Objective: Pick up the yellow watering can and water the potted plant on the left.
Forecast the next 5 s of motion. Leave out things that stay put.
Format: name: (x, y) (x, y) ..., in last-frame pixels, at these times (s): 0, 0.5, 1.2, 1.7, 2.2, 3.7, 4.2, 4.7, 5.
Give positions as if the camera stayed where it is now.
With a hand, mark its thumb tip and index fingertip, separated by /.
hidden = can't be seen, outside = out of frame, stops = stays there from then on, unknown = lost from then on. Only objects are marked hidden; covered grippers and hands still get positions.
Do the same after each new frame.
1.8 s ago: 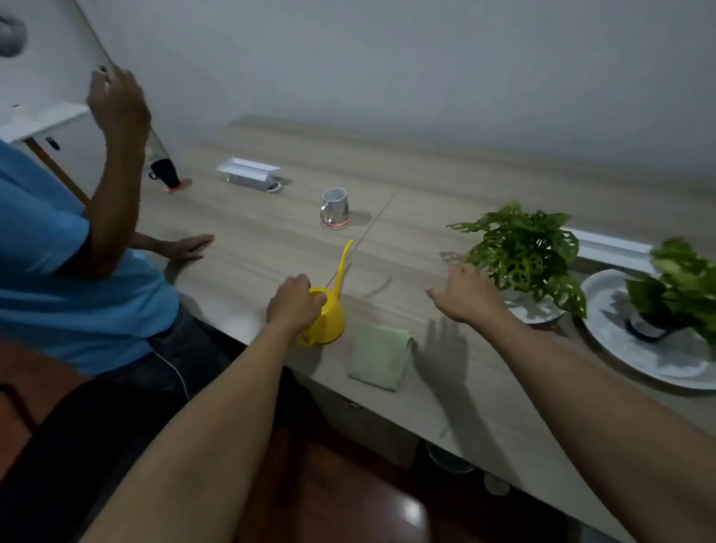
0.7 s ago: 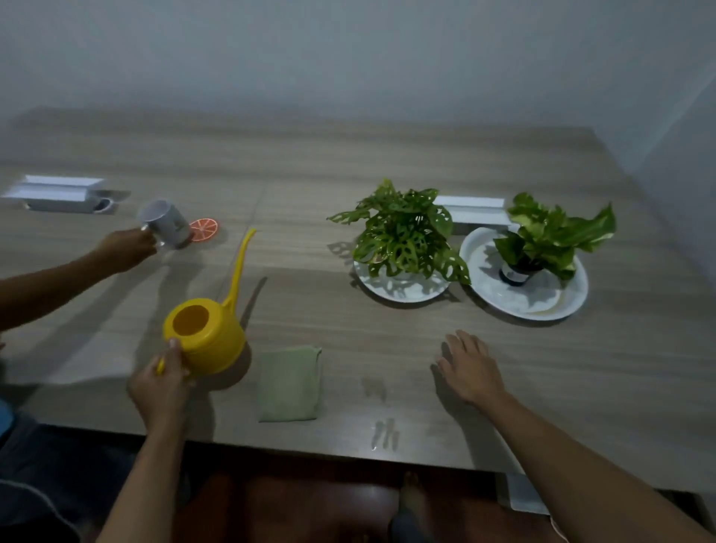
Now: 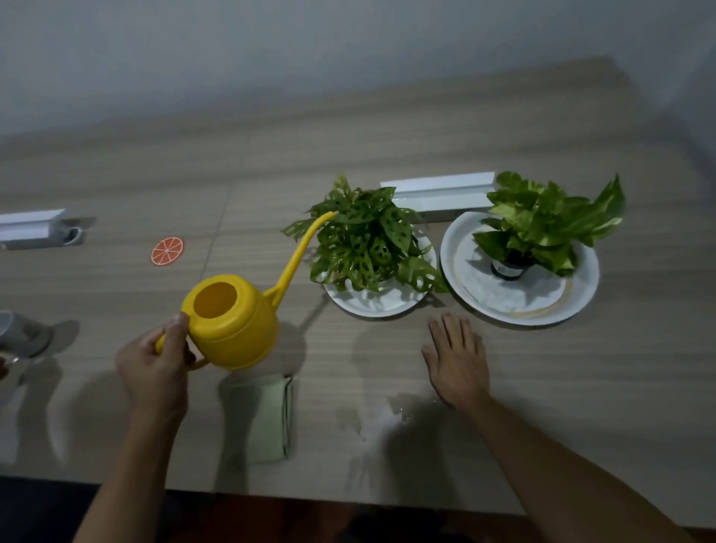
yellow watering can: (232, 321) (227, 292) (200, 273) (202, 259) (206, 253) (208, 239) (196, 246) (204, 247) (215, 237)
left hand: (179, 314)/(199, 342) (180, 269)/(176, 311) (156, 239)/(154, 278) (161, 215)/(162, 254) (165, 206)/(161, 246) (169, 183)/(163, 230) (157, 191)/(150, 236) (165, 190)/(156, 239) (179, 179)/(166, 233)
right hand: (428, 345)/(435, 325) (413, 345)/(424, 321) (408, 347)/(421, 325) (406, 349)/(420, 327) (409, 342)/(425, 316) stops

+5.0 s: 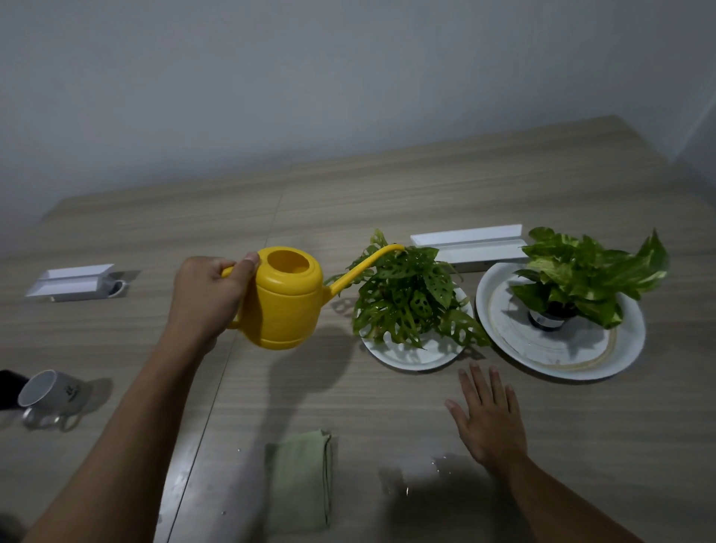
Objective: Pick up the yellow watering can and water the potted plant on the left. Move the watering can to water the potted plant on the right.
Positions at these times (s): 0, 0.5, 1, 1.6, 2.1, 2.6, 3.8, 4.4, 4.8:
yellow watering can: (281, 298) (271, 301) (265, 308) (275, 298) (266, 301) (266, 298) (274, 293) (275, 319) (316, 321)
left hand: (258, 248)/(235, 294) (249, 251)/(227, 291) (245, 258)/(224, 296) (253, 246)/(238, 289) (245, 247)/(235, 285) (249, 239)/(234, 274) (258, 238)/(241, 269) (241, 269)/(228, 312) (276, 281)/(264, 324)
right hand: (453, 401)/(465, 370) (453, 401)/(465, 374) (454, 399)/(465, 370) (453, 400)/(465, 373) (453, 401)/(465, 371) (453, 401)/(466, 370) (454, 399)/(465, 369) (459, 399)/(471, 371) (493, 413)/(499, 380)

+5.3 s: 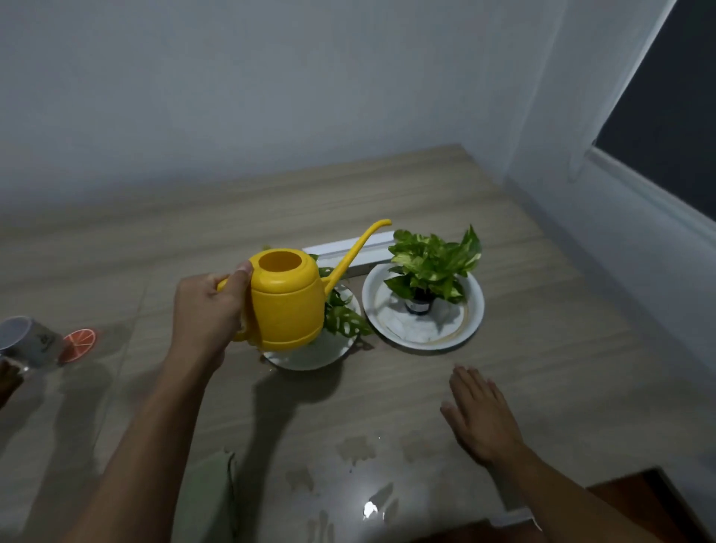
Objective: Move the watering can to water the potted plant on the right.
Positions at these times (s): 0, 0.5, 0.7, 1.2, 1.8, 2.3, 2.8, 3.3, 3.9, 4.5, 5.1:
yellow watering can: (286, 300) (344, 293) (356, 294) (375, 286) (369, 280) (373, 284) (367, 279) (377, 281) (370, 274) (377, 272) (379, 261)
left hand: (245, 258)/(232, 305) (319, 251)/(296, 296) (336, 251)/(313, 292) (353, 241)/(340, 283) (351, 230)/(334, 273) (358, 232)/(345, 271) (349, 227)/(339, 264) (364, 227)/(348, 266) (366, 218)/(334, 254) (374, 214)/(344, 251) (378, 200)/(349, 227)
right hand: (447, 403)/(453, 377) (481, 370)/(485, 343) (482, 362)/(482, 339) (482, 362)/(477, 346) (483, 363)/(478, 345) (490, 368)/(485, 348) stops

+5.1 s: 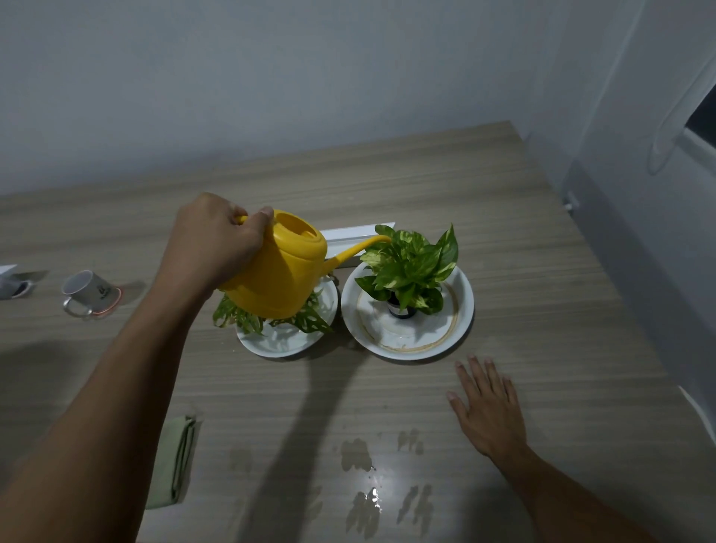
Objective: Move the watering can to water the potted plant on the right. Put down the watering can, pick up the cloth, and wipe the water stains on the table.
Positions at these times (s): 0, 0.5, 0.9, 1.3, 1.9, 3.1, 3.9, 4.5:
yellow watering can: (280, 266) (285, 257) (293, 248) (304, 240) (309, 230) (307, 229) (153, 343) (41, 439)
left hand: (273, 201)/(253, 227) (284, 190)/(254, 223) (302, 178)/(272, 206) (320, 175)/(283, 200) (327, 161)/(282, 195) (315, 164)/(275, 200) (72, 338)/(89, 372) outside
right hand: (453, 394)/(461, 369) (453, 394)/(461, 368) (453, 394)/(462, 365) (454, 393)/(462, 367) (454, 391)/(462, 367) (454, 391)/(462, 367) (364, 405)/(375, 391) (238, 422)/(259, 394)

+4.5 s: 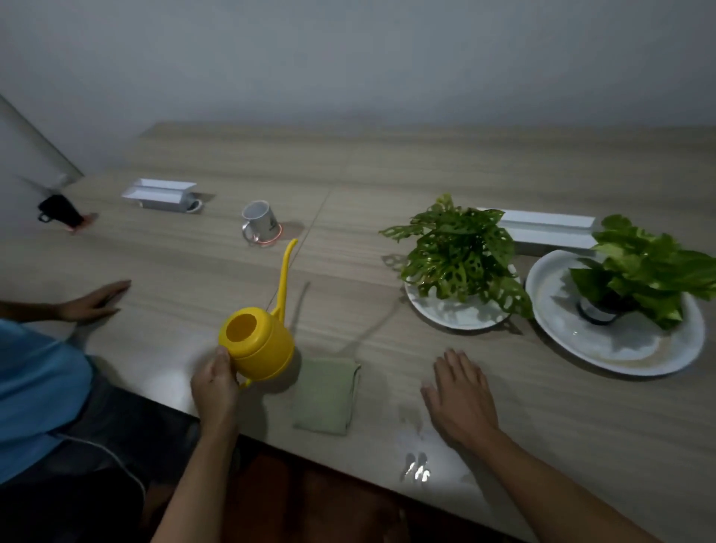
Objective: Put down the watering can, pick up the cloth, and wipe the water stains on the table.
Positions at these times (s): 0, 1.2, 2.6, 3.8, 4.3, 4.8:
yellow watering can: (258, 344) (251, 363) stops
folded green cloth: (327, 395) (328, 394) (336, 391) (381, 360) (361, 331) (379, 353)
left hand: (220, 349)/(233, 374) (338, 403)/(343, 375) (347, 403)/(345, 372) (387, 373)/(393, 347) (372, 342)/(371, 319) (391, 367)/(392, 340)
right hand: (428, 382)/(438, 361) (427, 373)/(437, 351) (451, 381)/(462, 357) (452, 383)/(463, 359) (452, 383)/(462, 361) (468, 384)/(477, 359)

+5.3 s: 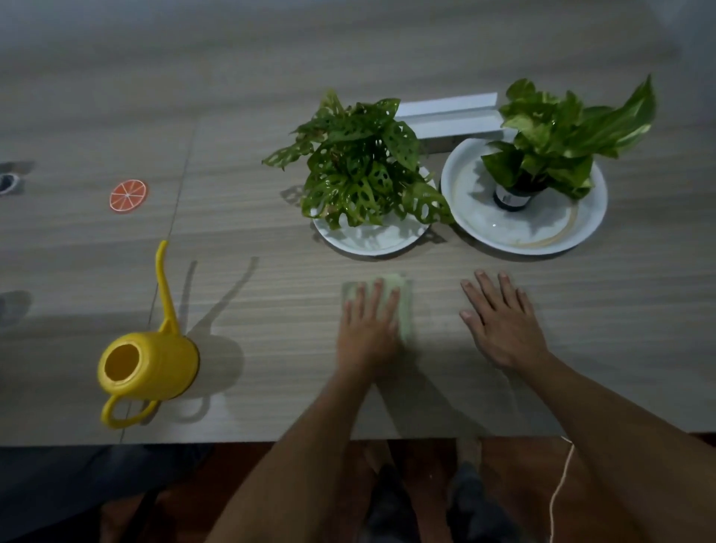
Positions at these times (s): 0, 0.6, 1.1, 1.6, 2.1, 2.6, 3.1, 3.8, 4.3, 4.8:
folded green cloth: (377, 311) (341, 315) (334, 320) (341, 316) (327, 296) (403, 298) (399, 322) (441, 274) (479, 320) (477, 315)
left hand: (390, 327)/(387, 297) (363, 324)/(348, 297) (353, 327)/(338, 301) (358, 325)/(343, 300) (347, 303)/(331, 280) (424, 310)/(412, 281) (423, 333)/(409, 303) (466, 284)/(446, 261) (497, 327)/(490, 293) (494, 327)/(484, 294)
right hand: (467, 310)/(468, 279) (468, 315)/(469, 286) (469, 312)/(470, 284) (469, 311)/(469, 283) (470, 310)/(468, 281) (470, 311)/(469, 281) (477, 310)/(474, 284) (533, 303)/(531, 275) (534, 304)/(532, 276) (561, 301)/(561, 275)

